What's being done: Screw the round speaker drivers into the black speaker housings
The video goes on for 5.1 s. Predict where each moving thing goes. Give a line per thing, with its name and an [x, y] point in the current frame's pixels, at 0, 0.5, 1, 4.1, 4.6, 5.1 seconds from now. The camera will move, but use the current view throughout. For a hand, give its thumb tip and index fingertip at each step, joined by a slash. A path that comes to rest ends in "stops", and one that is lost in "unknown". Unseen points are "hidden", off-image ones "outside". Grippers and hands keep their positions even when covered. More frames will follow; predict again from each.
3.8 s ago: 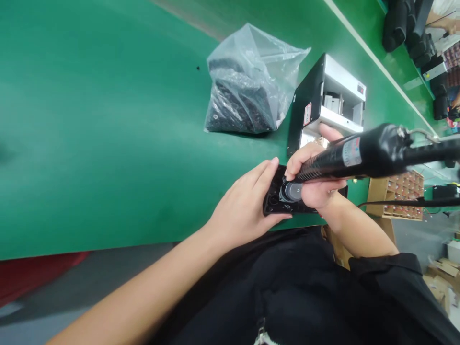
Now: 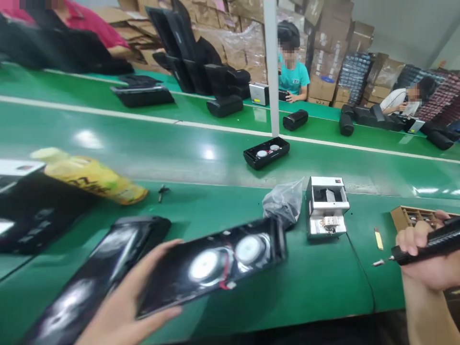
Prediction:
black electric screwdriver: [431, 242] [379, 227] [381, 229] [378, 201] stops
black speaker housing: [214, 265] hidden hidden [347, 153] stops
round speaker driver with wire: hidden hidden hidden [302, 250] [296, 255] [291, 259]
right hand: outside/[433, 217] [389, 228]/[365, 217] [390, 237]/[364, 221] [418, 231]/[420, 235] [431, 213]/[432, 209] [423, 211]/[430, 209]

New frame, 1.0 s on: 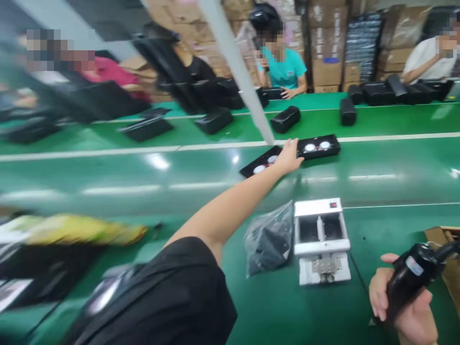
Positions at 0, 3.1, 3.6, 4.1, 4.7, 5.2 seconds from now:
black electric screwdriver: [408, 280] [400, 234] stops
round speaker driver with wire: hidden [284, 329] [280, 330] [277, 331] [317, 323] [315, 318]
round speaker driver with wire: hidden hidden hidden hidden [376, 344] [348, 314]
right hand: [427, 297]/[382, 257] outside outside outside outside [356, 335]/[341, 321]

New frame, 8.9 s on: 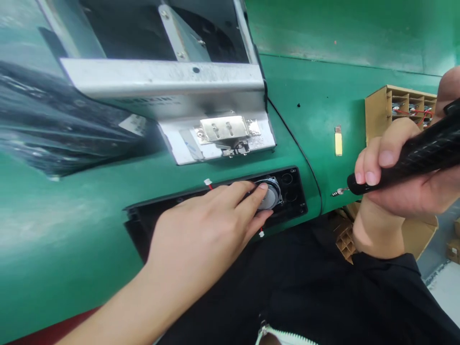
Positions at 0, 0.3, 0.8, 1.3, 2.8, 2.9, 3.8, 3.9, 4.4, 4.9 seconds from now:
black electric screwdriver: [421, 136] [427, 87] hidden hidden hidden hidden hidden hidden hidden hidden
left hand: [258, 203]/[262, 191] [264, 204]/[270, 189] [268, 203]/[270, 192] [270, 199]/[272, 191] [264, 204]/[271, 191] stops

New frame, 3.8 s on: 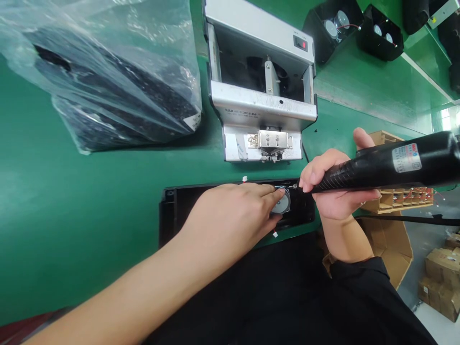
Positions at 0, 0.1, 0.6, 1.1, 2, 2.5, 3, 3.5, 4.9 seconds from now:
black electric screwdriver: [385, 165] [387, 165] [385, 165] [372, 170] [353, 172] [358, 170] [351, 174] hidden [421, 112]
left hand: [273, 210]/[278, 201] [273, 210]/[277, 201] [273, 211]/[279, 200] [273, 211]/[279, 200] [270, 210]/[279, 195] [273, 208]/[277, 195] [274, 208]/[277, 195] [274, 206]/[273, 200] [260, 226]/[276, 221]
right hand: [377, 196]/[356, 129] [382, 202]/[361, 133] [374, 204]/[358, 134] [370, 212]/[336, 144] [351, 203]/[338, 137] [360, 205]/[344, 126] [344, 211]/[327, 129] unknown

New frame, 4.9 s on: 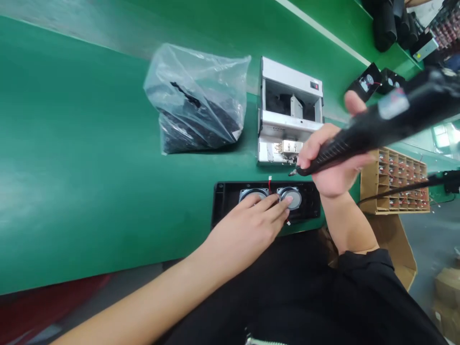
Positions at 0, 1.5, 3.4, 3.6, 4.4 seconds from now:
black electric screwdriver: [374, 127] [353, 204] [355, 233] [363, 236] [344, 119]
left hand: [275, 218]/[286, 215] [285, 215]/[283, 213] [283, 215]/[283, 215] [282, 216]/[285, 214] [271, 217]/[285, 202]
right hand: [378, 159]/[350, 88] [380, 237]/[358, 182] [354, 265]/[336, 207] [319, 250]/[318, 202] [347, 137]/[325, 76]

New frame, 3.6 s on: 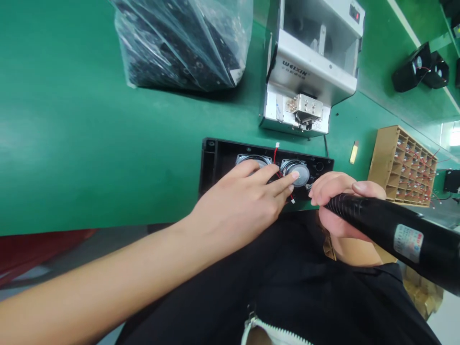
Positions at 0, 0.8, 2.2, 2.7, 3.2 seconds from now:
black electric screwdriver: [392, 228] [424, 50] hidden hidden hidden
left hand: [286, 192]/[287, 190] [273, 190]/[290, 176] [278, 190]/[289, 176] [280, 187]/[287, 177] [287, 191]/[287, 195]
right hand: [331, 236]/[336, 180] [447, 69]/outside unknown

